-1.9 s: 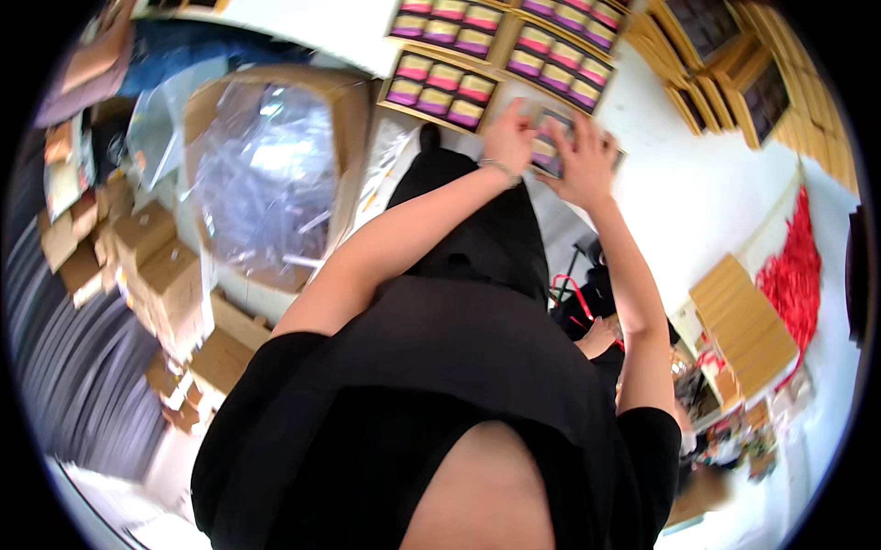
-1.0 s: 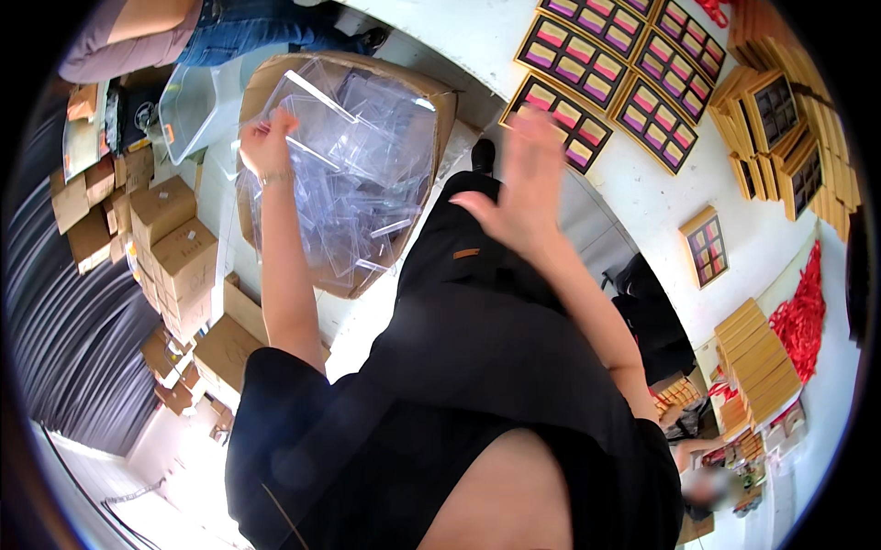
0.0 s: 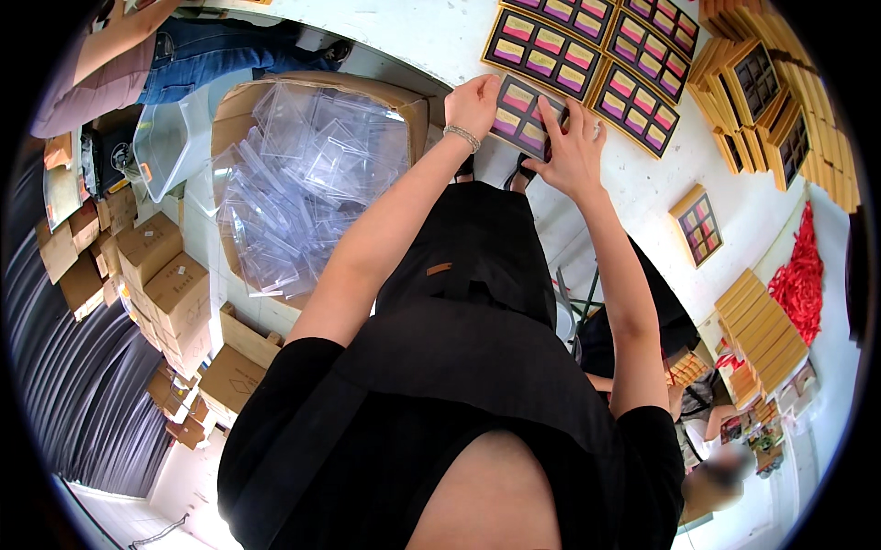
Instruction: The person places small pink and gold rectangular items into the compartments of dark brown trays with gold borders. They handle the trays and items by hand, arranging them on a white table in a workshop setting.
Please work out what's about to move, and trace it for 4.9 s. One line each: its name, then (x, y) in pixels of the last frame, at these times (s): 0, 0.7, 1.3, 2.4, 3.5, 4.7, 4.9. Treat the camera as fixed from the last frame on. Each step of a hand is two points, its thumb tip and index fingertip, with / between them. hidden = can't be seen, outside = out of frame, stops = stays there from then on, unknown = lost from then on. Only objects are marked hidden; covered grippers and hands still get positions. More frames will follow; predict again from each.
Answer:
filled gold-edged tray: (530, 117) (619, 196) (688, 209) (688, 209) hidden hidden hidden
filled gold-edged tray: (542, 54) (542, 54) (542, 54) (528, 67) (689, 206) stops
clear plastic lid: (530, 117) (619, 196) (688, 209) (688, 209) hidden hidden hidden
clear plastic lid: hidden (307, 125) (419, 116) (529, 72) (684, 204) (693, 204) (693, 204)
clear plastic lid: hidden hidden hidden hidden (343, 98) (615, 115) (610, 113)
left hand: (499, 78)/(491, 80) (356, 143)/(355, 122) (384, 98)/(385, 79) (489, 55)/(474, 45) (302, 99)/(307, 82) (588, 90)/(582, 69) (587, 87)/(581, 70)
right hand: (531, 162)/(539, 100) (603, 224)/(639, 187) (519, 208)/(567, 120) (533, 112)/(535, 45) (659, 225)/(711, 213) (619, 155)/(627, 91) (611, 151)/(625, 89)

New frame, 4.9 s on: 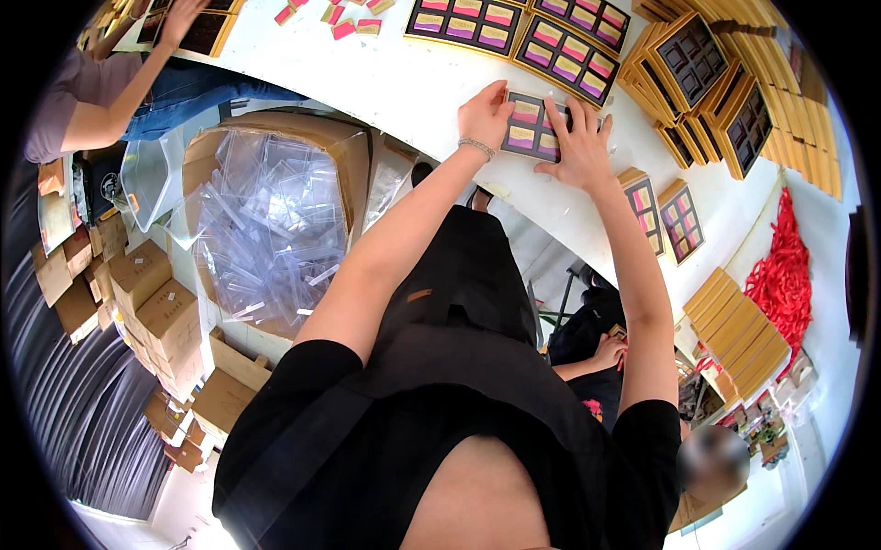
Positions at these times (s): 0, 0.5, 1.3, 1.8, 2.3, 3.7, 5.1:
filled gold-edged tray: (681, 221) (681, 221) (653, 238) (660, 253) stops
filled gold-edged tray: (534, 128) (606, 205) hidden hidden hidden hidden hidden
filled gold-edged tray: (464, 23) (464, 23) (464, 23) (464, 23) (464, 23) (467, 44) (451, 118)
clear plastic lid: (534, 128) (606, 205) hidden hidden hidden hidden hidden
clear plastic lid: hidden hidden hidden hidden (294, 189) (535, 74) (451, 118)
left hand: (508, 106)/(502, 88) (608, 194)/(614, 159) (647, 177)/(638, 187) (313, 191)/(288, 170) (279, 212)/(275, 201) (444, 86)/(443, 16) (380, 67)/(370, 43)
right hand: (541, 167)/(546, 101) (582, 242)/(633, 202) (631, 274)/(681, 244) (567, 236)/(613, 186) (333, 221)/(291, 176) (499, 127)/(562, 72) (465, 162)/(466, 101)

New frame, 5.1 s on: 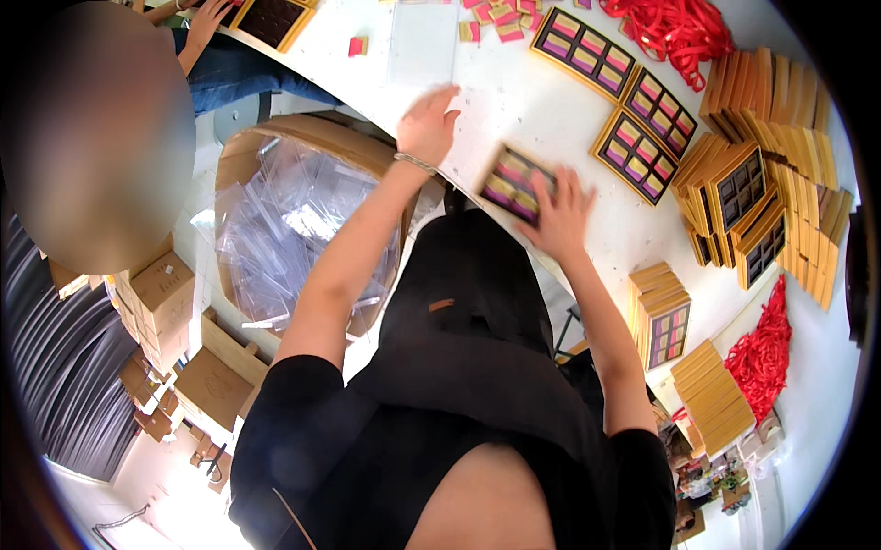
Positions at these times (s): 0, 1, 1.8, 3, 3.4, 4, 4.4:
filled gold-edged tray: (518, 184) (600, 256) stops
filled gold-edged tray: (636, 155) (636, 155) (586, 137) (587, 201) stops
filled gold-edged tray: (584, 52) (584, 52) (584, 52) (584, 52) (584, 52) (492, 93) (501, 97)
clear plastic lid: (518, 184) (600, 256) stops
clear plastic lid: (424, 44) (552, 137) (588, 137) (587, 201) stops
clear plastic lid: hidden hidden hidden hidden (447, 147) (492, 93) (501, 97)
left hand: (460, 116)/(454, 87) (477, 96)/(487, 101) (573, 102)/(566, 90) (276, 221)/(269, 200) (423, 198)/(439, 172) (460, 86)/(451, 82) (465, 104)/(457, 90)
right hand: (519, 226)/(536, 172) (615, 162)/(667, 146) (588, 182)/(618, 125) (516, 133)/(516, 61) (477, 205)/(468, 106) (507, 134)/(498, 70) (500, 136)/(493, 77)

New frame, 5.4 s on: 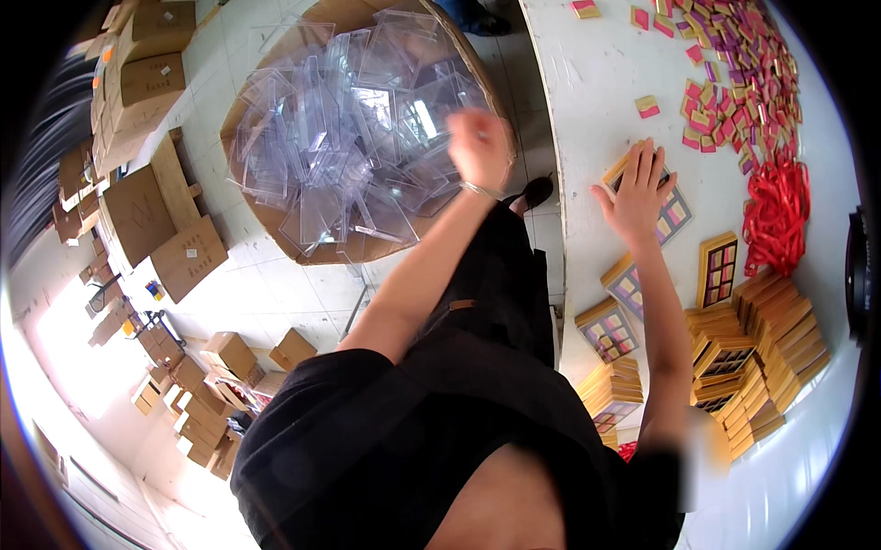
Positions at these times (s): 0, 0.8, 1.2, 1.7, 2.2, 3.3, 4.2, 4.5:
filled gold-edged tray: (655, 201) (640, 227) (640, 227) (640, 227) (640, 227) hidden hidden hidden
filled gold-edged tray: (717, 269) (717, 269) (715, 259) (694, 214) (690, 210) (639, 271) (609, 325) (605, 290)
clear plastic lid: (655, 201) (640, 227) (640, 227) (640, 227) (640, 227) hidden hidden hidden
clear plastic lid: hidden (727, 214) (723, 284) (690, 211) (687, 208) (636, 268) (607, 317) (600, 275)
left hand: (502, 125)/(488, 116) (697, 219)/(709, 175) (687, 227)/(736, 221) (687, 201)/(699, 156) (694, 180)/(698, 158) (618, 259)/(606, 222) (595, 309)/(597, 302) (607, 263)/(603, 258)
right hand: (595, 181)/(635, 145) (671, 257)/(749, 259) (684, 302)/(741, 313) (671, 249)/(715, 225) (673, 247)/(715, 220) (655, 286)/(682, 274) (652, 336)/(629, 319) (622, 312)/(605, 291)

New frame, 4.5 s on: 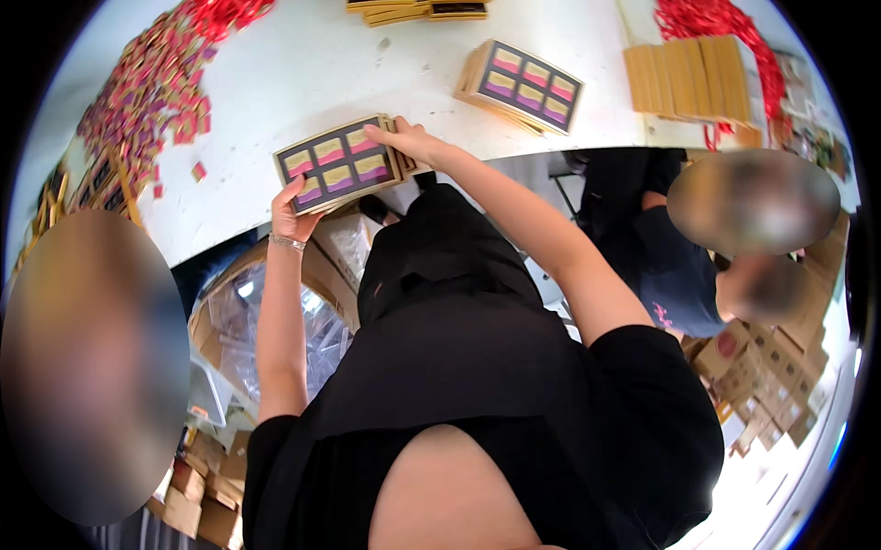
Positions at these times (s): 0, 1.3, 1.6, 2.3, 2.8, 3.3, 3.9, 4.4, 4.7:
filled gold-edged tray: (530, 87) (520, 85) (546, 80) outside outside outside hidden hidden hidden
left hand: (303, 175)/(321, 163) (465, 81)/(491, 76) (496, 50)/(523, 60) outside outside outside (491, 58)/(494, 58) (290, 127)/(303, 121) outside/(307, 5)
right hand: (366, 127)/(397, 123) (560, 50)/(523, 61) (583, 65)/(542, 62) outside outside outside (545, 27)/(553, 26) (501, 90)/(511, 82) outside

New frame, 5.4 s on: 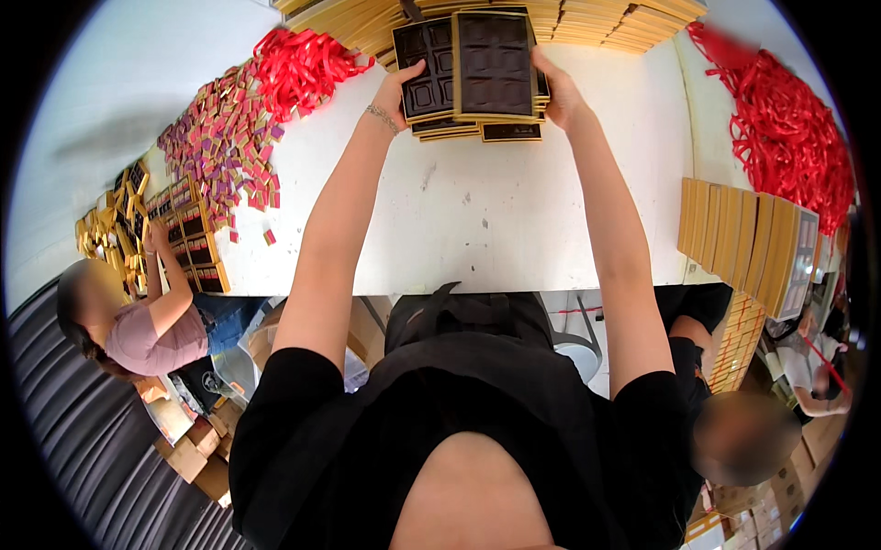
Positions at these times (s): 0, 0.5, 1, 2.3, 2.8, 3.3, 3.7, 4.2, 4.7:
empty dark brown tray: (425, 69) (476, 75) (448, 72) (365, 212) (366, 216) (375, 219) (377, 227) (348, 218) (322, 269)
empty dark brown tray: (493, 65) (535, 64) (511, 61) (421, 206) (432, 202) (423, 216) (416, 215) (503, 206) (544, 278)
left hand: (422, 63)/(438, 71) (435, 43)/(449, 52) (422, 69)/(417, 59) (369, 216)/(365, 191) (368, 214)/(365, 193) (376, 219)/(372, 198) (380, 227)/(371, 209) (351, 216)/(347, 207) (312, 263)/(319, 257)
right hand: (541, 46)/(518, 59) (538, 45)/(517, 54) (495, 66)/(507, 63) (438, 232)/(457, 206) (457, 222)/(468, 201) (441, 231)/(469, 214) (443, 234)/(467, 207) (526, 225)/(540, 206) (558, 305)/(564, 284)

